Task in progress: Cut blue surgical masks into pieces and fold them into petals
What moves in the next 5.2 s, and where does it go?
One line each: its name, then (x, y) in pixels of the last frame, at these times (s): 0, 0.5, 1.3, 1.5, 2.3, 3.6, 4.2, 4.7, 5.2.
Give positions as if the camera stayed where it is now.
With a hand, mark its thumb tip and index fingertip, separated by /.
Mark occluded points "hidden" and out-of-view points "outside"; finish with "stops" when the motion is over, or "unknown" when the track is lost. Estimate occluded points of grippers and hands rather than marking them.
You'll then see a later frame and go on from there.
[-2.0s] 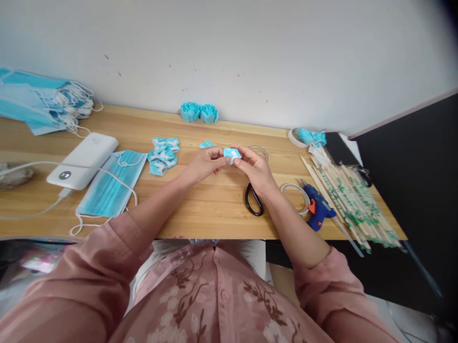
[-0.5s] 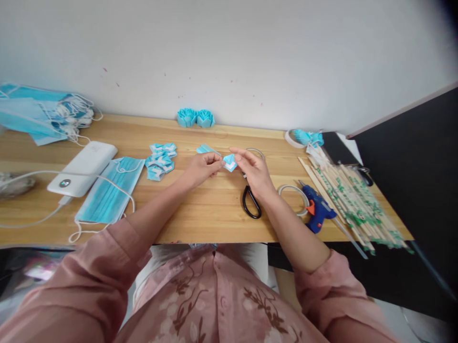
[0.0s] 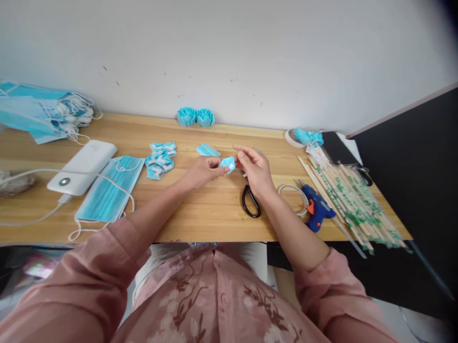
folded blue mask petal: (228, 164) (228, 162) (227, 155) (224, 152) hidden (221, 153) (214, 174) (213, 173) (169, 151)
left hand: (232, 169)/(218, 173) (230, 168)/(221, 174) (226, 157)/(220, 162) (222, 153)/(217, 160) unknown
right hand: (237, 151)/(232, 148) (241, 149)/(235, 146) (227, 160)/(232, 167) (230, 158)/(233, 164) (236, 153)/(234, 156) (218, 145)/(221, 150) (216, 159)/(220, 171) (221, 157)/(218, 167) (222, 159)/(220, 157)

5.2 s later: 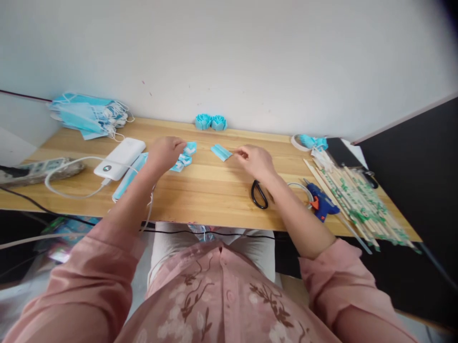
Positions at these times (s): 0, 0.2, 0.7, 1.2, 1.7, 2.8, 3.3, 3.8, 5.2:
blue and white cut mask piece: (221, 152) (219, 152) (230, 148) (229, 153) (228, 153) (227, 153) (231, 158) (228, 156) (226, 155)
left hand: (185, 145)/(184, 153) (190, 148)/(190, 142) (226, 146)/(224, 140) (228, 148)/(227, 150) (227, 150)/(226, 150) (232, 155)/(229, 153) (235, 159)/(233, 159) (232, 162)/(232, 152) (230, 155)/(227, 162)
right hand: (235, 156)/(233, 155) (222, 161)/(223, 159) (239, 150)/(238, 150) (232, 157)/(230, 145) (238, 151)/(236, 140) (244, 148)/(239, 138) (238, 157)/(237, 157) (236, 157)/(238, 155) (230, 160)/(228, 148)

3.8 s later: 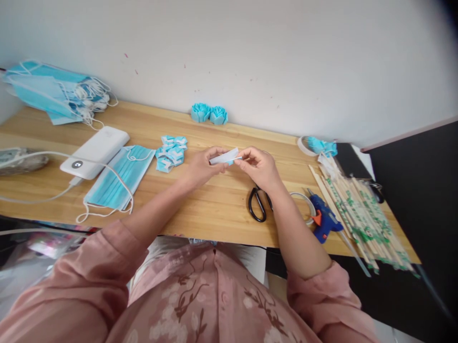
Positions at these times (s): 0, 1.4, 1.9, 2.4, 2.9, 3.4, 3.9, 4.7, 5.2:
left hand: (230, 167)/(230, 154) (227, 157)/(223, 165) (223, 149)/(226, 159) (225, 152)/(222, 166) (224, 152)/(224, 156) (218, 149)/(221, 153) (220, 154)/(225, 157) (223, 159)/(226, 161) (224, 160)/(228, 157)
right hand: (235, 161)/(237, 159) (227, 164)/(225, 149) (233, 157)/(229, 147) (227, 163)/(228, 145) (229, 161)/(230, 144) (240, 156)/(238, 137) (232, 164)/(224, 166) (232, 164)/(224, 164) (232, 160)/(231, 163)

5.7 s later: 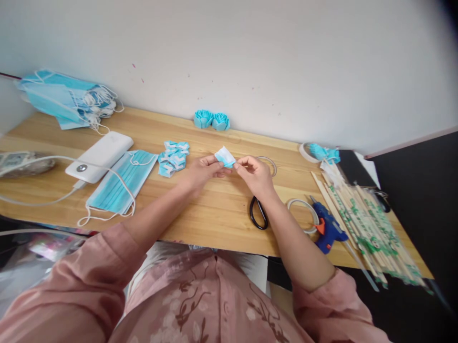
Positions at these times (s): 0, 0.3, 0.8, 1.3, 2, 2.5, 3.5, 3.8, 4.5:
blue and white cut mask piece: (225, 157) (226, 158) (225, 159) (229, 161) (232, 165) (232, 168) (227, 171) (228, 168) (235, 168)
left hand: (226, 164)/(229, 163) (233, 166)/(232, 162) (230, 164)/(228, 159) (230, 165)/(228, 157) (232, 166)/(225, 176) (230, 165)/(223, 179) (230, 163)/(223, 175) (227, 161)/(221, 173) (232, 170)/(225, 180)
right hand: (234, 165)/(235, 169) (234, 165)/(236, 170) (237, 161)/(233, 155) (231, 170)/(229, 155) (233, 165)/(232, 160) (235, 165)/(235, 162) (237, 170)/(231, 170) (242, 160)/(233, 155) (236, 164)/(239, 169)

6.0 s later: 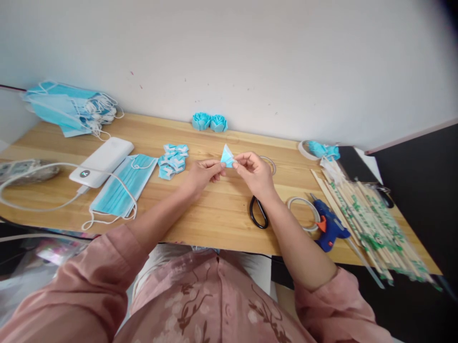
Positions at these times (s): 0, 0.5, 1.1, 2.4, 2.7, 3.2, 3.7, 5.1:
right hand: (233, 165)/(235, 163) (233, 164)/(236, 156) (239, 158)/(233, 161) (236, 163)/(238, 167) (235, 163)/(238, 167) (229, 167)/(230, 160) (249, 151)/(240, 159) (253, 151)/(252, 160)

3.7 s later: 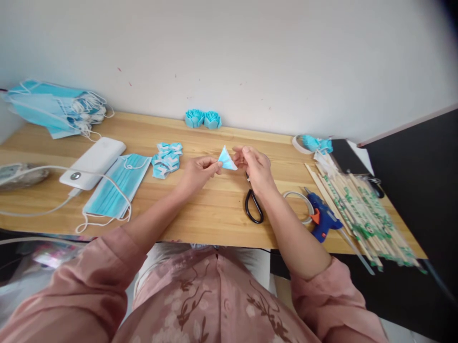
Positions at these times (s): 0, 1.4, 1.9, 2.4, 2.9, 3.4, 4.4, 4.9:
blue and white cut mask piece: (226, 160) (222, 157) (219, 153) (219, 154) (219, 154) (228, 163) stops
left hand: (223, 164)/(219, 174) (220, 162)/(217, 170) (214, 158)/(212, 166) (215, 159)/(213, 166) (216, 159)/(214, 167) (225, 169)/(220, 175) (221, 165)/(217, 172) (221, 165)/(218, 173)
right hand: (242, 147)/(234, 155) (246, 146)/(245, 156) unknown

